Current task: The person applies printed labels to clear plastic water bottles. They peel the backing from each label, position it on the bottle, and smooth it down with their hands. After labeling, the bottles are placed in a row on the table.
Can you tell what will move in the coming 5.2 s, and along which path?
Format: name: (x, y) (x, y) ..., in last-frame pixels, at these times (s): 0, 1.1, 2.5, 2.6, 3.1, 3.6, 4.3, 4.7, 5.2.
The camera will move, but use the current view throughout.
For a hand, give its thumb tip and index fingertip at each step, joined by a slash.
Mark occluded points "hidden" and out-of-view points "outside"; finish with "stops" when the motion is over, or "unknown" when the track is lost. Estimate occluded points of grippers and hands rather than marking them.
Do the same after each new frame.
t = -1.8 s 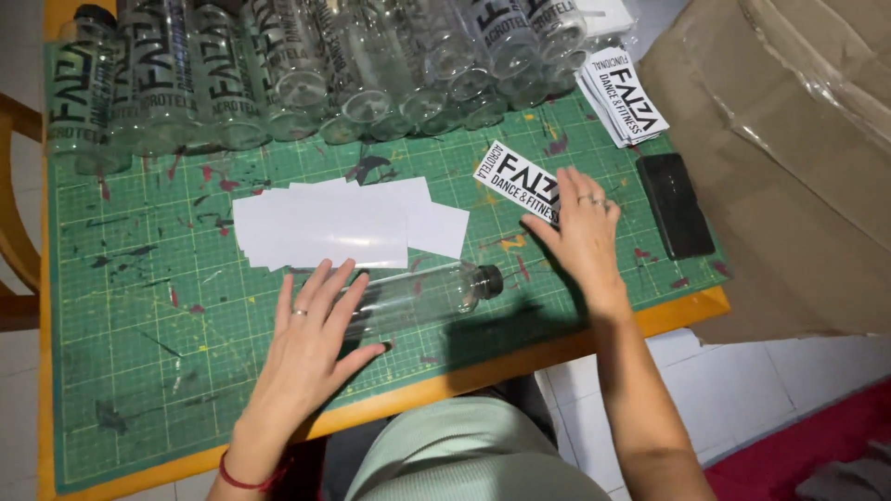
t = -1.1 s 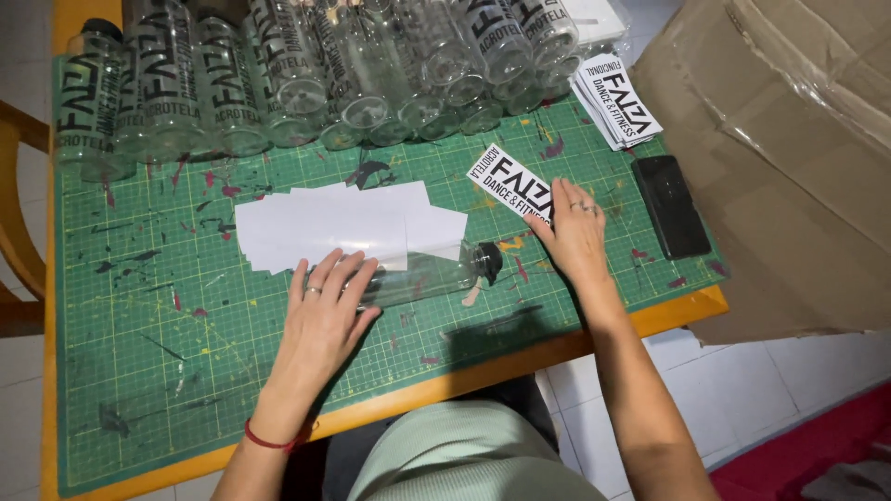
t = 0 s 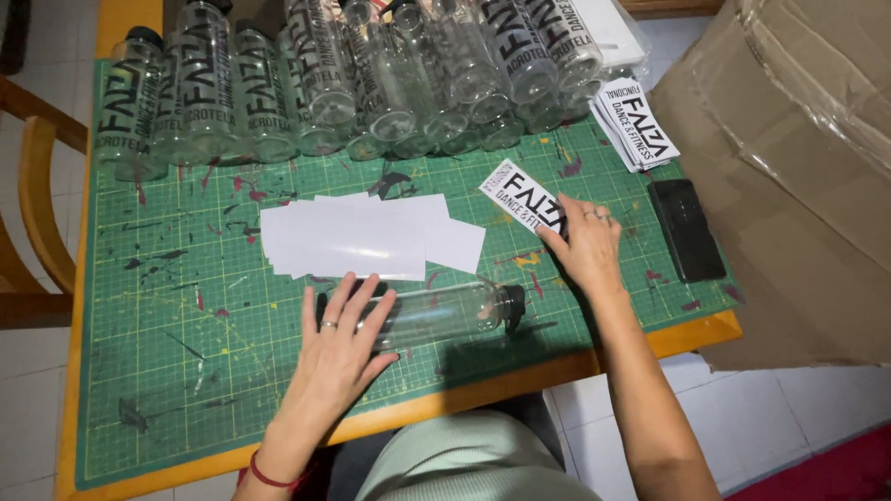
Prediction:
clear printed FAIZA label: (529, 200) (503, 190) (480, 181) (479, 181) (481, 184) (480, 178) (485, 188) (483, 191) (461, 181)
left hand: (395, 354)/(391, 291) (412, 233)/(413, 192) (463, 225)/(479, 180) (462, 227)/(479, 180) (463, 228)/(476, 178) (465, 230)/(478, 179) (466, 232)/(480, 187) (461, 222)/(479, 189) (448, 199)/(452, 196)
right hand: (539, 225)/(561, 194) (496, 209)/(502, 173) (485, 190)/(487, 185) (482, 191)/(487, 183) (486, 187)/(484, 186) (488, 187)/(486, 189) (489, 190)/(492, 190) (482, 190)/(488, 184) (464, 199)/(458, 189)

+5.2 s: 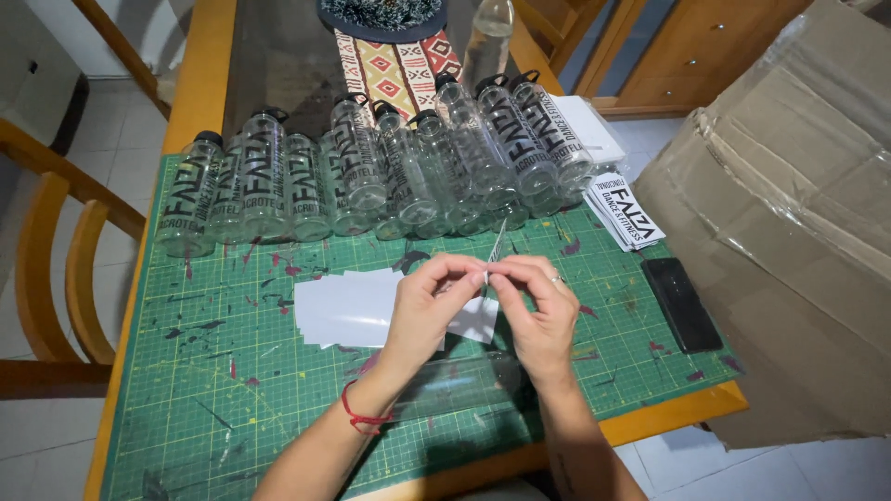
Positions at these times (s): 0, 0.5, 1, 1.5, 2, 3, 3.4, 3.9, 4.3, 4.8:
clear printed FAIZA label: (491, 260) (492, 261) (520, 263) (623, 307) (535, 361) (456, 415) (460, 428) (447, 397) (446, 392) (446, 389)
white label backing sheet: hidden hidden (380, 251) (359, 307) (366, 312) stops
left hand: (480, 275)/(482, 272) (479, 276)/(480, 278) (304, 263)/(307, 265) (271, 317)/(258, 317) (481, 416)/(485, 375) (402, 432)/(416, 420) (403, 452)/(401, 445) (391, 412)/(383, 423) (391, 405)/(379, 418) (391, 400)/(376, 413)
right hand: (495, 275)/(490, 267) (505, 276)/(502, 277) (603, 280)/(595, 280) (669, 332)/(658, 325) (477, 444)/(476, 409) (518, 398)/(516, 394) (519, 408)/(522, 417) (503, 379)/(512, 387) (497, 374)/(508, 380) (491, 367)/(506, 377)

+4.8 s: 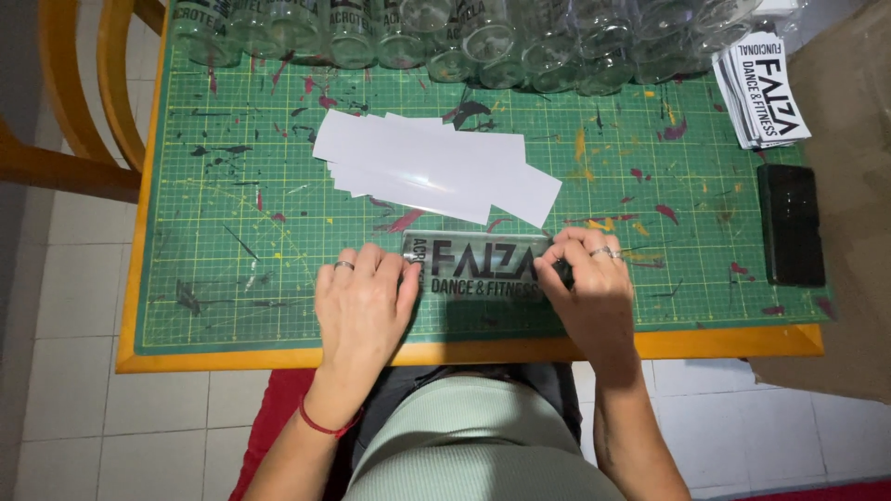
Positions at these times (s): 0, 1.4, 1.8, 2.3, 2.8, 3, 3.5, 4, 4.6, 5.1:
clear plastic bottle with black cap: (484, 259) (484, 259) (484, 259) (492, 257) (492, 258) (493, 256) (494, 257) (490, 259) (513, 257) (534, 256)
clear printed FAIZA label: (480, 267) (481, 266) (482, 266) (483, 265) (482, 265) (482, 264) (483, 264) (481, 265) (497, 261) (503, 262)
left hand: (418, 266)/(400, 276) (419, 265)/(403, 277) (418, 264)/(403, 276) (418, 264)/(402, 275) (419, 264)/(403, 276) (420, 265)/(402, 277) (420, 266)/(401, 281) (384, 264)/(376, 267) (439, 291)/(438, 224) (440, 290)/(440, 225)
right hand: (537, 255)/(551, 268) (538, 256)/(551, 269) (537, 256)/(551, 269) (538, 256)/(550, 269) (537, 256)/(550, 269) (536, 256)/(550, 269) (535, 255)/(548, 269) (538, 258)/(558, 260) (486, 295)/(504, 249) (498, 302)/(523, 251)

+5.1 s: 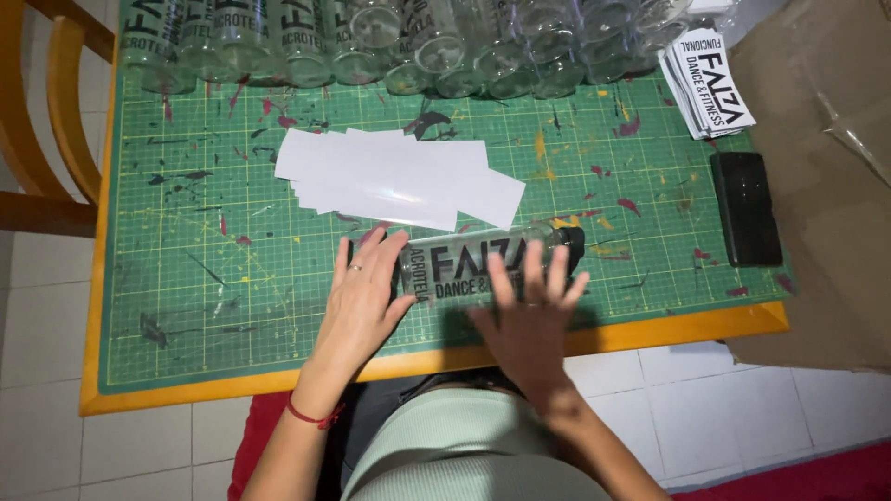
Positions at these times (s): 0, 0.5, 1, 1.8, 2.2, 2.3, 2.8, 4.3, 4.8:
left hand: (413, 300)/(406, 235) (413, 301)/(406, 235) (411, 302)/(405, 236) (411, 303)/(404, 237) (410, 303)/(402, 239) (410, 303)/(404, 238) (409, 301)/(402, 235) (464, 282)/(457, 229) (440, 295)/(432, 227)
right hand: (472, 307)/(491, 255) (464, 306)/(484, 254) (404, 326)/(410, 271) (459, 308)/(479, 249) (380, 323)/(404, 252) (398, 316)/(424, 249) (530, 263)/(537, 220) (477, 288)/(475, 226) (505, 283)/(507, 219)

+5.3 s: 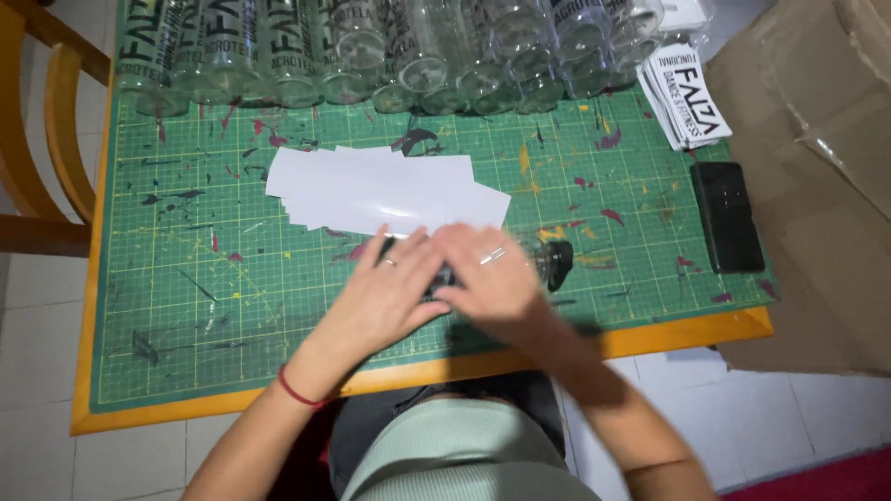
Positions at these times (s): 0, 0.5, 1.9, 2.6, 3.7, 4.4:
clear plastic bottle with black cap: (476, 269) (466, 272) (381, 280) (414, 125) outside outside
clear printed FAIZA label: (448, 276) (451, 277) (362, 287) (425, 156) outside outside
clear FAIZA bottle with black cap: (148, 49) (148, 49) (148, 49) (148, 49) (148, 49) (176, 53)
left hand: (449, 314)/(441, 256) (442, 314)/(437, 250) (329, 341)/(327, 273) (411, 270)/(371, 220) (169, 103)/(120, 84) (127, 10)/(109, 4)
right hand: (434, 303)/(434, 239) (451, 304)/(455, 241) (475, 284)/(475, 214) (419, 219)/(458, 95) outside outside

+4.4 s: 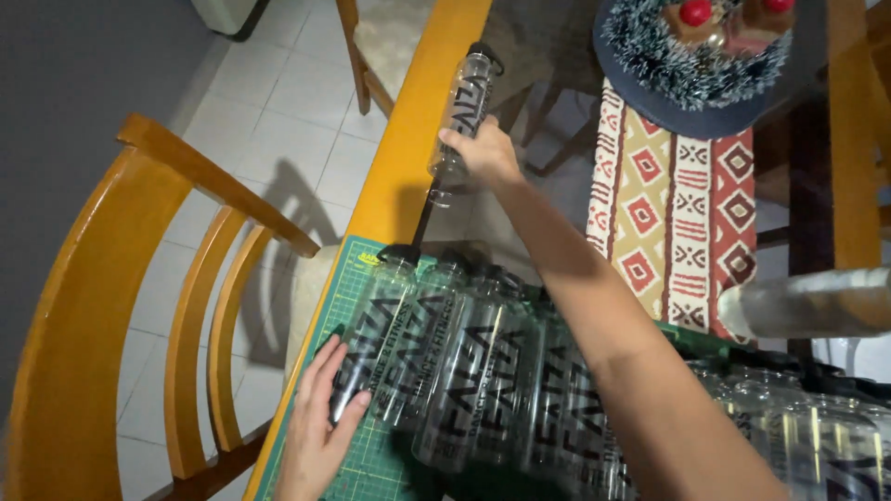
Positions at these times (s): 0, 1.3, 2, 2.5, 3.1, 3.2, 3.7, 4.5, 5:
clear plastic bottle with black cap: (465, 111) (488, 113) stops
clear printed FAIZA label: (466, 111) (491, 121) stops
clear FAIZA bottle with black cap: (369, 338) (419, 114) (447, 97) (443, 95) (445, 90) (443, 94) (453, 101) (474, 85) (474, 85)
clear FAIZA bottle with black cap: (464, 373) (464, 373) (474, 360) (531, 154) (525, 133) (524, 136) (530, 136) (549, 128) (549, 128)
clear FAIZA bottle with black cap: (419, 348) (419, 348) (419, 348) (419, 348) (419, 348) (419, 348) (419, 348) (422, 318) (456, 250)
clear FAIZA bottle with black cap: (564, 404) (564, 404) (564, 404) (564, 404) (564, 404) (564, 404) (564, 404) (596, 360) (590, 184)
left hand: (363, 394)/(342, 344) (428, 160)/(392, 125) (444, 139)/(412, 105) (442, 147)/(418, 109) (441, 146)/(422, 114) (442, 145)/(422, 114) (442, 153)/(410, 111) (449, 322)/(426, 263) (473, 273)/(447, 218)
right hand: (445, 132)/(479, 128) (506, 214)/(507, 209) (488, 401)/(433, 381) (551, 170)/(510, 170) (565, 151)/(526, 116) (555, 161)/(550, 133) (531, 184)/(540, 151) (586, 253)/(596, 260) (600, 100)/(617, 108)

